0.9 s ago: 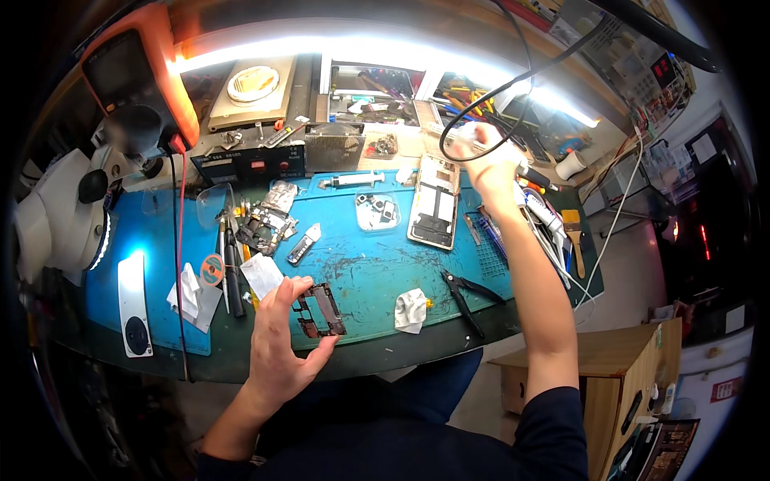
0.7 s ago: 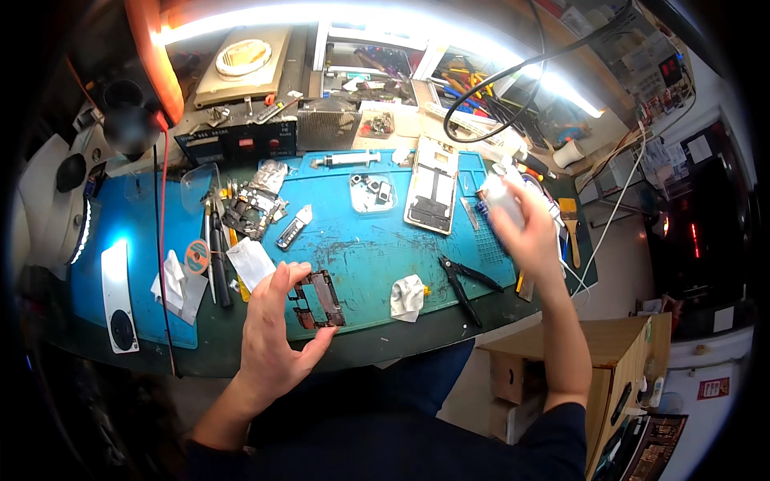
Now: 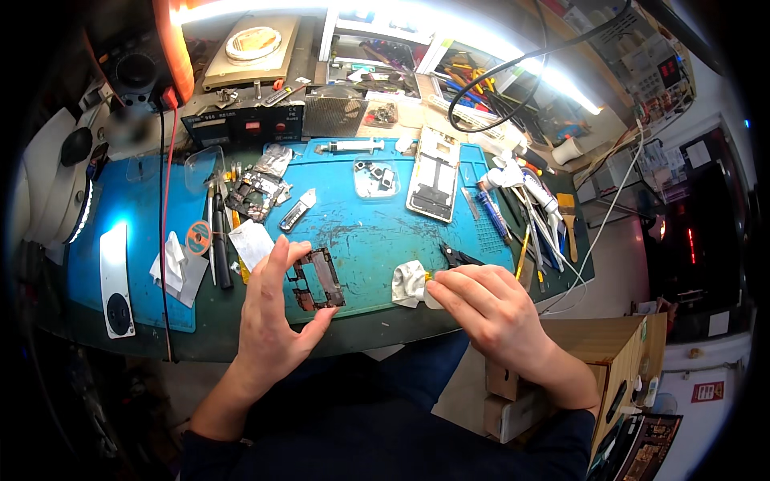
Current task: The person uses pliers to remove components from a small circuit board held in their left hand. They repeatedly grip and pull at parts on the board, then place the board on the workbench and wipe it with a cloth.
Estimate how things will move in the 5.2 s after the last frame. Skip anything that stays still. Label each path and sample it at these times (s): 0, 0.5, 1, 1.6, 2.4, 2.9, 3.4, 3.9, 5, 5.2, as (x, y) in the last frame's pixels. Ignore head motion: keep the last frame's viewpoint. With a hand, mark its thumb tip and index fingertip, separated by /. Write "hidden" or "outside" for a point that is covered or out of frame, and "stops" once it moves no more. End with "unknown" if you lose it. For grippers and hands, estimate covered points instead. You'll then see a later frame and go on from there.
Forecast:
small phone circuit board: (315, 280) (316, 279) (315, 279) (342, 300) (340, 299) (346, 305) (348, 306) (341, 300) (353, 313) (362, 317)
small translucent squeeze bottle: (438, 292) (493, 249) (482, 228) stops
small crumpled white cloth: (408, 284) (408, 284) (408, 284) (391, 290) (348, 293) (349, 271) (354, 284) (360, 309) (419, 261) (378, 283)
left hand: (322, 308)/(284, 236) (325, 309)/(283, 236) (323, 309)/(283, 236) (347, 329)/(335, 246) (343, 327)/(335, 250) (344, 327)/(338, 255) (345, 328)/(340, 256) (346, 327)/(330, 247) (358, 337)/(346, 255) (362, 336)/(356, 254)
right hand: (457, 305)/(441, 282) (490, 270)/(490, 229) (489, 244)/(511, 218) (405, 299)/(398, 288) (370, 314)/(356, 295) (373, 307)/(361, 286) (377, 304)/(366, 289) (379, 320)/(371, 308) (441, 282)/(425, 264) (407, 310)/(394, 290)

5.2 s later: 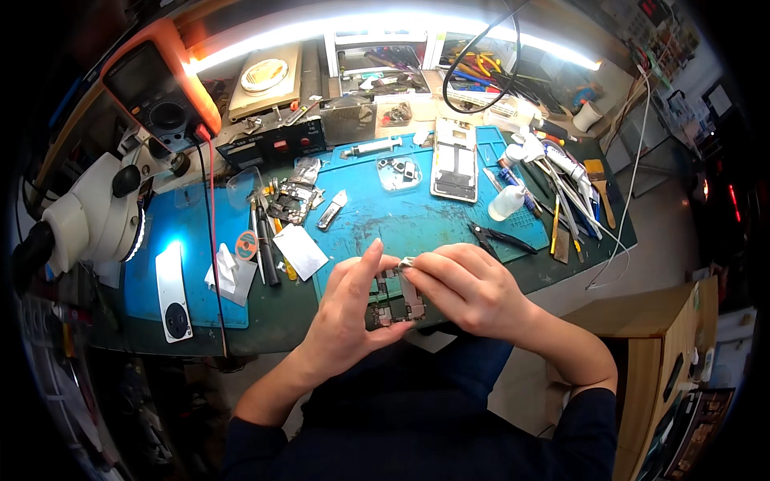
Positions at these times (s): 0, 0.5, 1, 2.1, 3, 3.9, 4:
small phone circuit board: (396, 297) (387, 286) (356, 279) (248, 340) (156, 369) hidden hidden
small translucent squeeze bottle: (507, 202) (507, 202) (507, 202) (545, 164) hidden (472, 143) (472, 143)
small crumpled white cloth: (407, 263) (416, 338) hidden hidden hidden hidden hidden
white phone back cover with round black camera panel: (172, 292) (172, 292) (172, 292) (172, 292) (170, 274) (336, 296) (336, 296)
left hand: (401, 319)/(379, 237) (393, 312)/(372, 232) (340, 288)/(363, 239) (254, 372)/(224, 301) (167, 388)/(133, 357) (124, 292)/(111, 274) (129, 285)/(113, 267)
right hand: (438, 287)/(421, 268) (447, 328)/(434, 321) (521, 217)/(540, 187) (539, 174)/(558, 146) (183, 311)/(184, 262) (427, 385)/(453, 359) (436, 383)/(460, 359)

